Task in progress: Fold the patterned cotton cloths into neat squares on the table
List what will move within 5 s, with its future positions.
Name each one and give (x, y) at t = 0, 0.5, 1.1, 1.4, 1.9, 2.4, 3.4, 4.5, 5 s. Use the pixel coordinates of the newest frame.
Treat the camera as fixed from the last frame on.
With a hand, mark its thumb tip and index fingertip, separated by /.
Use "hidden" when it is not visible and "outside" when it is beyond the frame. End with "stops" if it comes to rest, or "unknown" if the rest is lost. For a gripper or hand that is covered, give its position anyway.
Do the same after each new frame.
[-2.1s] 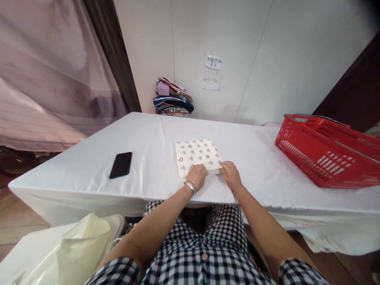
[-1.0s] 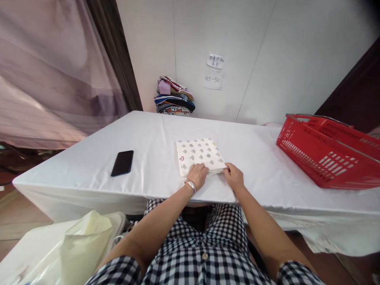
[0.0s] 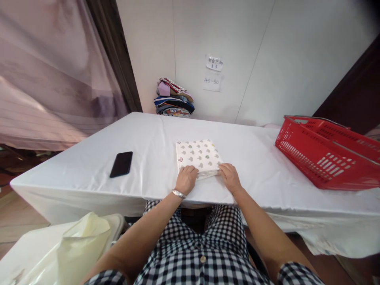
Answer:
right hand: (221, 170)/(217, 167) (220, 171)/(215, 168) (218, 173)/(214, 168) (217, 173)/(213, 169) (211, 174)/(206, 169) (211, 173)/(207, 169) (210, 175)/(206, 170) (215, 173)/(214, 165) (203, 170)/(203, 163)

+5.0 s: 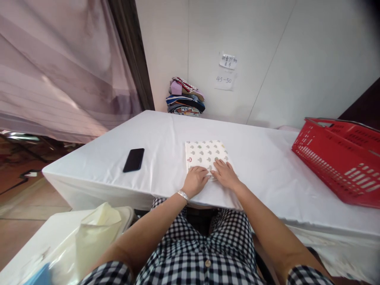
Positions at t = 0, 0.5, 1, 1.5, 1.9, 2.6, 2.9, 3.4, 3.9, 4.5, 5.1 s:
left hand: (209, 175)/(209, 174) (206, 170)/(207, 162) (207, 169)/(207, 162) (204, 159)/(201, 152) (203, 159)/(201, 152) (203, 159)/(200, 152) (203, 159)/(200, 152) (200, 168)/(198, 160) (205, 180)/(205, 169) (194, 172)/(197, 166) (200, 171)/(200, 170)
right hand: (211, 170)/(212, 163) (207, 169)/(207, 161) (218, 159)/(219, 152) (216, 158)/(217, 152) (206, 155)/(206, 148) (220, 154)/(222, 148) (223, 158)/(225, 152) (224, 164)/(224, 156) (217, 179)/(216, 165) (218, 181)/(213, 169) (215, 175)/(213, 170)

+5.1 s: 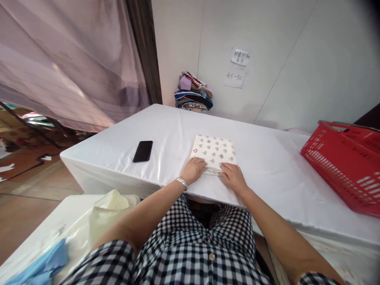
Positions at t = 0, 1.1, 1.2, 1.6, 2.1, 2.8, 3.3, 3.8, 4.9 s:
right hand: (221, 173)/(219, 167) (222, 174)/(220, 169) (222, 174)/(220, 169) (222, 174)/(220, 169) (222, 174)/(220, 170) (222, 174)/(219, 169) (222, 174)/(220, 170) (222, 174)/(220, 170) (209, 176)/(208, 164)

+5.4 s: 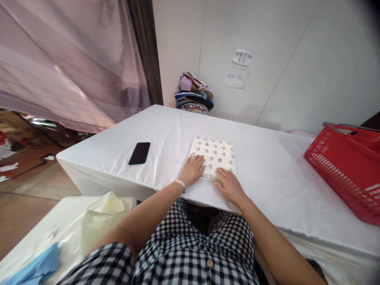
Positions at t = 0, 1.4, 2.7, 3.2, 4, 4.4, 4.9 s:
right hand: (215, 181)/(214, 172) (211, 155)/(211, 149) (221, 168)/(221, 161) (223, 169)/(222, 162) (219, 173)/(217, 166) (206, 172)/(206, 162) (221, 181)/(220, 169)

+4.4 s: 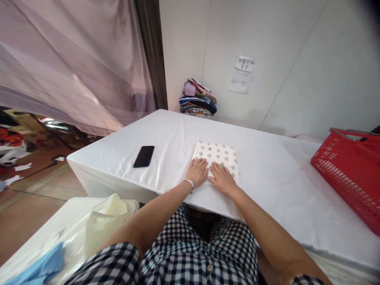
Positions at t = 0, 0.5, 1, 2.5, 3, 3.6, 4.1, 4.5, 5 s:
white patterned cotton cloth: (216, 162) (216, 162) (214, 163) (211, 165) (209, 166) (208, 166) (205, 164) (205, 163) (211, 161)
left hand: (207, 169)/(209, 164) (203, 169)/(204, 163) (200, 165)/(193, 159) (197, 165)/(191, 160) (194, 163)/(187, 156) (190, 165)/(181, 156) (185, 151)/(173, 144) (187, 155)/(175, 146) (194, 156)/(188, 146)
right hand: (208, 176)/(209, 166) (224, 186)/(223, 174) (233, 175)/(237, 169) (227, 180)/(230, 170) (222, 183)/(226, 172) (233, 164)/(244, 162) (233, 172)/(244, 165) (231, 161)/(236, 157) (241, 173)/(241, 167)

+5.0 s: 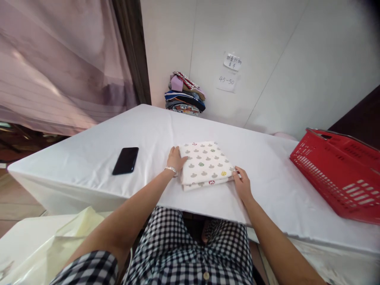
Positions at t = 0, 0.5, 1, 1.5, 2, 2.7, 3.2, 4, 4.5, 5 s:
left hand: (186, 157)/(179, 147) (195, 183)/(199, 175) (187, 180)/(195, 175) (190, 184)/(195, 177) (197, 186)/(197, 175) (196, 185)/(197, 175) (197, 185)/(198, 178) (199, 162)/(199, 160) (199, 164)/(195, 157) (196, 161)/(194, 156)
right hand: (234, 173)/(234, 167) (230, 178)/(227, 168) (231, 177)/(226, 167) (231, 177)/(223, 168) (229, 179)/(220, 169) (226, 183)/(219, 171) (211, 182)/(206, 173) (212, 184)/(205, 178) (211, 178)/(206, 178) (209, 160)/(209, 153)

